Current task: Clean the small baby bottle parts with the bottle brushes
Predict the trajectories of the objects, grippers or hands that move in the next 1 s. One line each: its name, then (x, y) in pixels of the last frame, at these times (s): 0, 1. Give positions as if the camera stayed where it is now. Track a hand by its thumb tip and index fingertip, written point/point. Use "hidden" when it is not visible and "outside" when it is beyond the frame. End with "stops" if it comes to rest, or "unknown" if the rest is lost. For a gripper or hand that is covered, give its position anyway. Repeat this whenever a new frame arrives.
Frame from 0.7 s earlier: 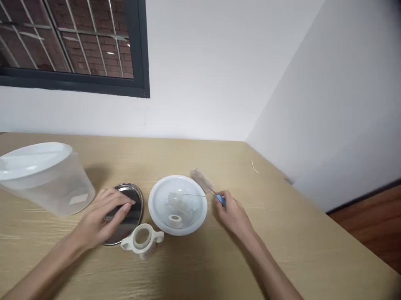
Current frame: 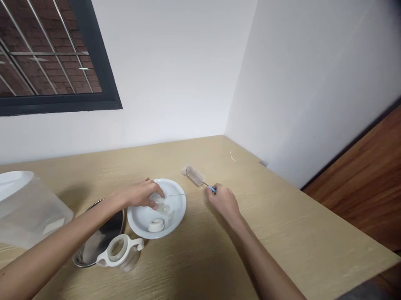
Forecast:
clear plastic bottle cap: (158, 201) (143, 192)
left hand: (157, 207)/(163, 198) (138, 198)/(146, 182)

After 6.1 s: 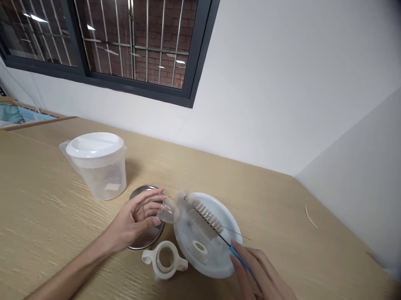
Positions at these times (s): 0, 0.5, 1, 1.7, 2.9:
left hand: (160, 219)/(162, 191) (163, 221)/(167, 198) (160, 211)/(165, 195) (163, 218)/(161, 189) (162, 218)/(163, 194)

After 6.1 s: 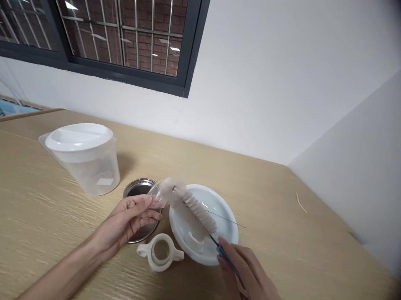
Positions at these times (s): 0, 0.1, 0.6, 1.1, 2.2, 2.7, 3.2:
large bottle brush with blue handle: (208, 232) (210, 222) (211, 223) (218, 224) (213, 227) (210, 228) (209, 225)
clear plastic bottle cap: (157, 195) (157, 191) (157, 191) (157, 198) (160, 201) (161, 207) (159, 203)
left hand: (154, 198)/(160, 201) (153, 197)/(160, 196) (151, 202)/(160, 195) (156, 208)/(158, 190) (155, 213)/(157, 187) (154, 214)/(156, 185) (154, 208)/(155, 184)

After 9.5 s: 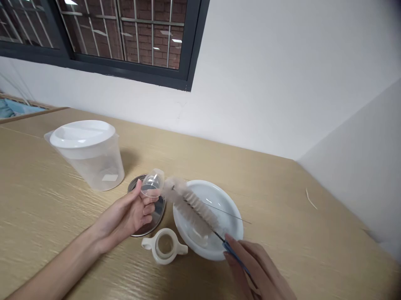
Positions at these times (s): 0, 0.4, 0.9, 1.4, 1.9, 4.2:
large bottle brush with blue handle: (212, 230) (215, 224) (217, 220) (214, 227) (205, 234) (205, 231)
clear plastic bottle cap: (153, 183) (162, 198) (161, 199) (154, 197) (155, 202) (158, 208)
left hand: (144, 180)/(155, 193) (161, 210)/(159, 187) (158, 210)/(154, 181) (157, 207)/(154, 181) (150, 210)/(156, 189) (155, 219)/(159, 196)
right hand: (232, 258)/(227, 237) (237, 253)/(230, 233) (238, 251)/(231, 229) (234, 255)/(225, 235) (235, 257)/(220, 241) (243, 248)/(236, 243)

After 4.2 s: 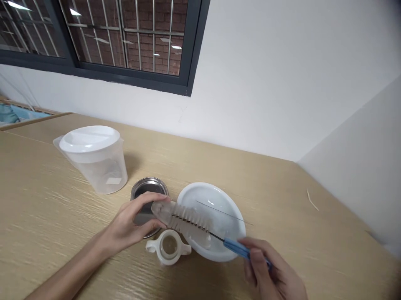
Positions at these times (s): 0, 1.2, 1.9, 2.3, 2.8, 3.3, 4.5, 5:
large bottle brush with blue handle: (209, 232) (208, 227) (209, 236) (212, 244) (208, 239) (207, 232) hidden (207, 233)
right hand: (246, 248)/(239, 244) (250, 253)/(258, 242) (244, 254)/(242, 263) (247, 263)/(244, 255) (250, 259)/(241, 254) (251, 253)/(249, 255) unknown

